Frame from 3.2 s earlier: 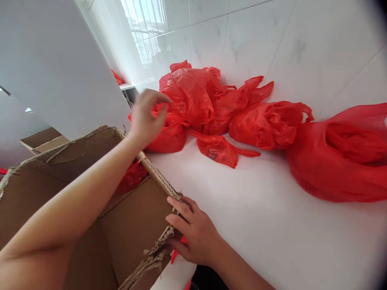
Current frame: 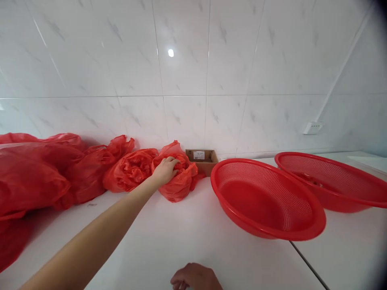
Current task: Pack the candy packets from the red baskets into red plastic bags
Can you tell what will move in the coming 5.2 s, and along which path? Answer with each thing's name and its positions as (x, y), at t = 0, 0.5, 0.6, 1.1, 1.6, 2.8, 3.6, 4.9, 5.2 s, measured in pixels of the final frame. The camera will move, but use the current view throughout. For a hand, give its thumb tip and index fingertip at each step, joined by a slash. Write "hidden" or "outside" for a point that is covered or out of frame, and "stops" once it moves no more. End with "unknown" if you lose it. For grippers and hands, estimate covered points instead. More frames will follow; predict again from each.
red plastic bag: hidden hidden (171, 163) (184, 247) (179, 276) outside (194, 269) outside outside
left hand: (178, 168)/(180, 164) (181, 160)/(178, 155) (181, 159)/(179, 155) (180, 212)/(174, 221) (169, 225)/(168, 225) (212, 286)/(214, 288) (196, 285)/(193, 263) outside (137, 263)/(139, 244)

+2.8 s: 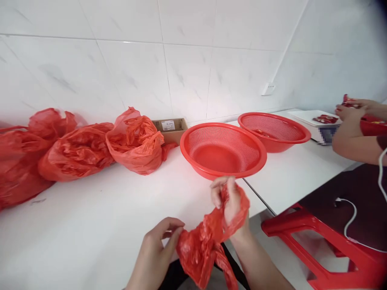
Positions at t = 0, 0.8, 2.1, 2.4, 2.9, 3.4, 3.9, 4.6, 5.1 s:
red plastic bag: (206, 240) (165, 223) (163, 250) (171, 236) (185, 225) (195, 216) (239, 216) (196, 241) (154, 244)
red plastic basket: (273, 131) (273, 131) (273, 131) (273, 131) (273, 131) (278, 126) (279, 101) (197, 163) (215, 150)
red plastic basket: (223, 151) (223, 151) (223, 151) (223, 151) (223, 151) (223, 151) (235, 143) (266, 136) (266, 136)
left hand: (183, 228)/(185, 229) (169, 232)/(164, 219) (96, 278)/(95, 278) (99, 240)/(101, 223) unknown
right hand: (231, 178)/(211, 190) (223, 193)/(221, 191) unknown

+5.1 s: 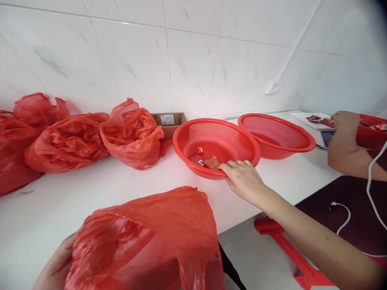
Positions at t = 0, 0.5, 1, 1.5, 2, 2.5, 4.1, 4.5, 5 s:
red plastic bag: (148, 242) (152, 232) (176, 224) (176, 214) (173, 236) (175, 223) (162, 214) (165, 214) (162, 223)
red candy packet with barcode: (198, 160) (198, 160) (198, 160) (200, 154) (201, 151) (174, 178) (190, 206) stops
small red and gold candy: (200, 150) (200, 150) (200, 150) hidden hidden hidden (192, 141) (182, 171) (162, 229)
right hand: (230, 173)/(220, 168) (176, 235)/(161, 228) (219, 221)/(199, 210) (194, 151)/(187, 149) (204, 160)/(195, 151) (171, 178)/(168, 169) (194, 146)/(188, 144) (203, 149)/(194, 145) (215, 160)/(213, 155)

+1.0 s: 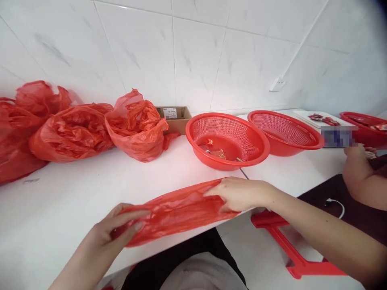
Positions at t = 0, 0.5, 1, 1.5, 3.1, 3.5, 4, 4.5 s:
red plastic bag: (181, 212) (181, 204) (179, 222) (180, 211) (168, 203) (171, 202) (168, 210) (170, 207)
red candy packet with barcode: (205, 150) (205, 147) (204, 146) (180, 168) (194, 197) stops
small red and gold candy: (210, 142) hidden hidden hidden (198, 134) (188, 162) (170, 214) (170, 214)
red candy packet with gold emblem: (219, 154) (219, 154) (219, 154) (219, 154) (219, 154) (219, 154) (222, 154) (206, 143)
left hand: (140, 220)/(142, 211) (149, 205)/(151, 185) (135, 191)/(140, 181) (137, 189)/(138, 176) (139, 204)/(133, 183) (145, 208)/(137, 182) (142, 218)/(133, 190) (143, 212)/(135, 186)
right hand: (222, 211)/(203, 200) (201, 143)/(193, 142) (207, 154)/(198, 146) (179, 167)/(176, 159) (200, 139)/(193, 137) (207, 143)/(198, 139) (218, 155)/(216, 150) (207, 139)/(208, 135)

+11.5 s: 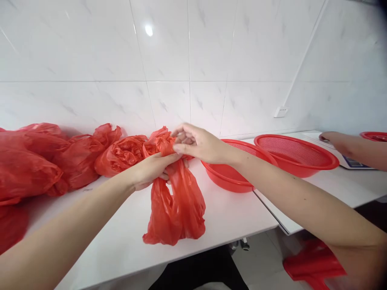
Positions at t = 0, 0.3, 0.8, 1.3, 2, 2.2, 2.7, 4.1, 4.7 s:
red plastic bag: (176, 205) (170, 193) (184, 196) (177, 203) (166, 208) (170, 211) (173, 212) (175, 214) (98, 202)
left hand: (186, 150)/(187, 164) (179, 148)/(173, 167) (172, 172)/(179, 170) (167, 190)/(183, 177) (152, 187)/(154, 194) (158, 191)/(154, 199) (146, 214)/(155, 208) (169, 206)/(171, 205) (99, 184)/(104, 187)
right hand: (174, 150)/(171, 142) (186, 155)/(186, 148) (185, 158)/(175, 159) (192, 174)/(197, 181) (180, 194)/(186, 190) (189, 197)/(190, 193) (198, 198)/(199, 197) (202, 190)/(211, 197) (203, 192)/(203, 189)

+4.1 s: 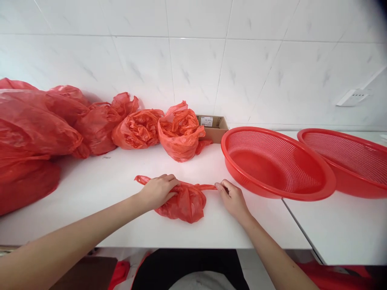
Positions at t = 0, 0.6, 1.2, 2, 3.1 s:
red plastic bag: (183, 201) (107, 175) (103, 158) stops
left hand: (177, 192)/(179, 191) (107, 158)/(113, 160) (102, 141)/(108, 139) (194, 172)/(197, 169) (174, 153)/(162, 142)
right hand: (216, 184)/(225, 194) (217, 186)/(217, 182) (216, 186)/(216, 182) (221, 181)/(219, 180) (215, 185)/(213, 189)

